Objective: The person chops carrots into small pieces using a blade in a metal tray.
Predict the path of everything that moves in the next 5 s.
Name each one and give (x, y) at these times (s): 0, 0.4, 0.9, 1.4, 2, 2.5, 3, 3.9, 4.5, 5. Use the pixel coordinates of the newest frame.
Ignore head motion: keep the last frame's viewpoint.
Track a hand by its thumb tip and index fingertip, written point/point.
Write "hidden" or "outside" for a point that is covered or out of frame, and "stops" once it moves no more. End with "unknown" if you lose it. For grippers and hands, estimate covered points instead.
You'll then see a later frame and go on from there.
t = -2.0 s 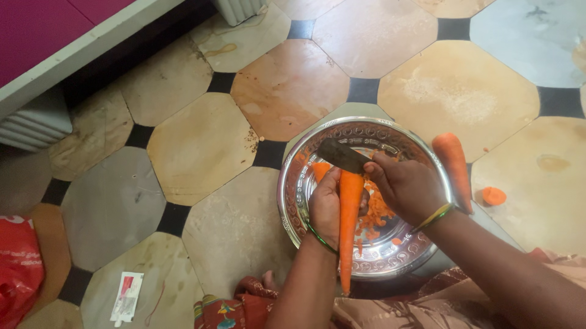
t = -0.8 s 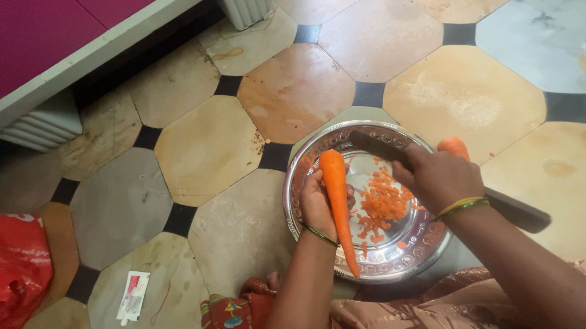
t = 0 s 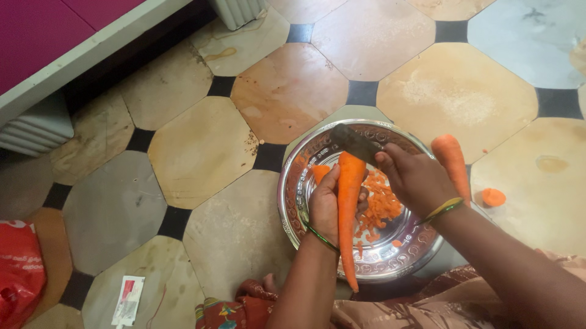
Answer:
long peeled carrot: (347, 210) (346, 217) (349, 217) (353, 218) (329, 208) (344, 212) (351, 219) (344, 216) (337, 212) (328, 203)
dark flat knife blade: (368, 150) (358, 163) (359, 166) (362, 166) (379, 156) (360, 158) (354, 165) (347, 180) (356, 169) (379, 144)
left hand: (335, 167)/(355, 167) (333, 168)/(351, 171) (338, 167)/(359, 169) (339, 168)/(356, 168) (310, 172)/(328, 170) (329, 167)/(352, 166) (335, 170)/(355, 173) (331, 166)/(347, 165) (321, 168)/(340, 170) (317, 164)/(335, 165)
right hand: (379, 155)/(388, 162) (369, 168)/(370, 178) (374, 173)/(370, 187) (360, 184)/(373, 182) (390, 160)/(402, 167) (376, 165)/(381, 181) (365, 167)/(371, 183) (351, 202)/(364, 203) (356, 195)/(382, 190) (402, 167)/(394, 156)

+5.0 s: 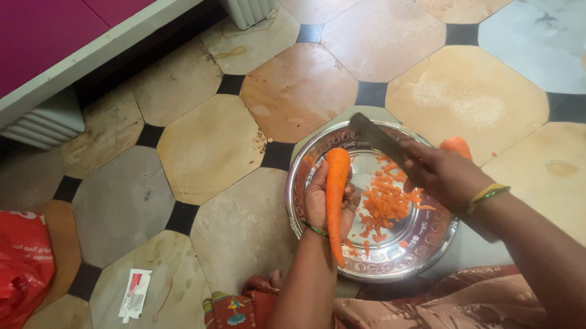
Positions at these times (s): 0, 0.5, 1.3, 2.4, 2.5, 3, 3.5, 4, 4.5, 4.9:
long peeled carrot: (333, 203) (343, 207) (340, 209) (348, 209) (347, 208) (345, 206) (345, 203) (343, 203) (339, 200) (348, 204)
dark flat knife blade: (386, 144) (348, 171) (337, 207) (353, 167) (353, 166) (364, 160) (377, 144) (347, 173) (332, 225) (346, 170)
left hand: (323, 163)/(341, 165) (333, 164)/(359, 167) (326, 167)/(345, 161) (335, 170)/(359, 162) (331, 170)/(353, 161) (332, 162)/(351, 160) (328, 167)/(344, 158) (327, 163)/(345, 158) (329, 159)/(349, 156) (339, 160)/(351, 151)
right hand: (409, 168)/(401, 157) (349, 225)/(360, 191) (345, 224)/(366, 217) (369, 177)/(375, 193) (369, 174)/(366, 193) (379, 168)/(385, 200) (395, 155)/(402, 168) (348, 238)/(371, 198) (338, 243)/(352, 222) (364, 181)/(366, 194)

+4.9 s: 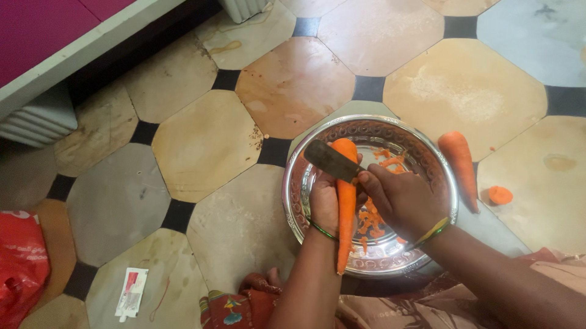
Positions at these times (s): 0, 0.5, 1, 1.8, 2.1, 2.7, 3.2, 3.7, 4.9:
long peeled carrot: (347, 201) (336, 198) (335, 198) (351, 200) (343, 197) (351, 197) (331, 193) (347, 197) (342, 202)
dark flat knife blade: (344, 167) (317, 216) (388, 141) (351, 167) (326, 203) (347, 163) (319, 236) (343, 172) (354, 161)
left hand: (337, 156)/(349, 147) (320, 159)/(313, 148) (317, 162)/(334, 157) (331, 161)/(333, 145) (319, 163)/(320, 146) (339, 152)/(355, 143) (310, 153)/(325, 141) (330, 158)/(334, 138) (324, 161)/(344, 148)
right hand: (362, 178)/(365, 190) (346, 209)/(348, 218) (390, 182)/(411, 156) (367, 172)/(378, 181) (350, 198)/(353, 204) (369, 167)/(378, 180) (342, 227)/(353, 234) (367, 175)/(375, 188) (379, 172)/(386, 188)

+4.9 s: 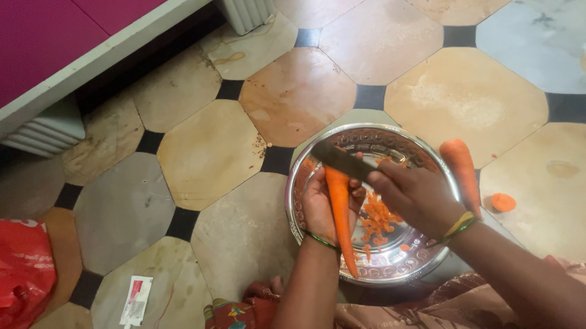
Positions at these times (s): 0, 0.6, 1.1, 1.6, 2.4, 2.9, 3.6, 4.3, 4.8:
long peeled carrot: (341, 207) (342, 203) (326, 198) (327, 187) (340, 194) (341, 193) (336, 196) (334, 192) (318, 195)
dark flat knife blade: (353, 165) (335, 186) (335, 177) (326, 187) (341, 165) (328, 189) (325, 199) (327, 208) (367, 160)
left hand: (323, 166)/(342, 153) (323, 163)/(344, 154) (307, 167)/(315, 159) (318, 163)/(332, 156) (332, 164)/(348, 158) (327, 162)/(342, 158) (321, 164)/(339, 164) (314, 166)/(330, 160) (306, 163)/(315, 150)
right hand: (377, 177)/(384, 192) (357, 189)/(363, 197) (343, 229)/(367, 198) (342, 226)/(344, 193) (357, 173)/(354, 167) (349, 193)/(348, 201) (343, 270)/(343, 198) (340, 254)/(350, 209) (376, 176)/(378, 172)

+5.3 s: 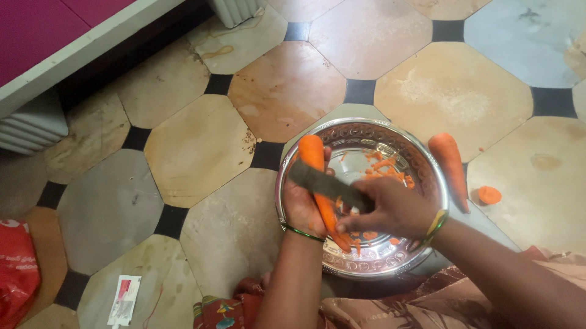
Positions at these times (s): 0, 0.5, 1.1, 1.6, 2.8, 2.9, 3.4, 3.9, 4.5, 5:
long peeled carrot: (320, 194) (316, 191) (321, 191) (322, 193) (344, 204) (344, 204) (344, 203) (348, 206) (353, 193) (322, 165)
dark flat knife blade: (332, 187) (342, 187) (363, 160) (310, 220) (355, 153) (350, 156) (364, 138) (371, 141) (387, 137) (375, 137)
left hand: (301, 161)/(313, 148) (296, 167)/(300, 148) (289, 170)/(302, 160) (287, 170)/(305, 158) (333, 164)/(356, 164) (333, 165)/(355, 164) (333, 159)/(353, 158) (342, 166)/(365, 170) (351, 171)/(376, 167) (336, 161)/(349, 156)
right hand: (342, 225)/(356, 204) (355, 222)/(355, 212) (372, 194)/(381, 187) (330, 236)/(342, 222) (366, 164)/(377, 167) (363, 169)/(377, 172) (379, 149)/(382, 156) (364, 187)/(389, 157) (387, 186)/(385, 159) (365, 171)/(373, 168)

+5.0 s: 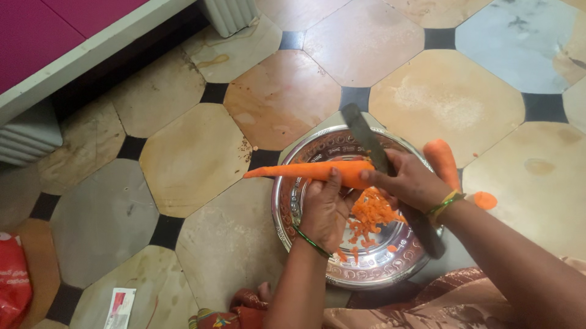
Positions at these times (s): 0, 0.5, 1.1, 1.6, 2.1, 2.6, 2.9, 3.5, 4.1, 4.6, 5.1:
long peeled carrot: (319, 171) (327, 162) (342, 169) (345, 171) (338, 171) (339, 172) (342, 174) (337, 171) stops
dark flat knife blade: (370, 143) (351, 166) (342, 179) (340, 197) (343, 173) (341, 184) (339, 209) (341, 171) (330, 205) (331, 193) (334, 176)
left hand: (332, 167)/(346, 162) (313, 168)/(339, 161) (331, 174)/(351, 167) (332, 167)/(347, 175) (331, 170)/(347, 170) (328, 167)/(350, 163) (334, 166)/(355, 163) (329, 170)/(348, 165) stops
right hand: (361, 176)/(369, 173) (347, 215)/(373, 177) (341, 226)/(366, 187) (344, 219)/(369, 202) (343, 227)/(371, 187) (343, 227)/(373, 198) (341, 228)/(362, 207) (338, 228)/(367, 185) (332, 226)/(357, 208) (332, 219)/(361, 198) (335, 222)/(363, 183)

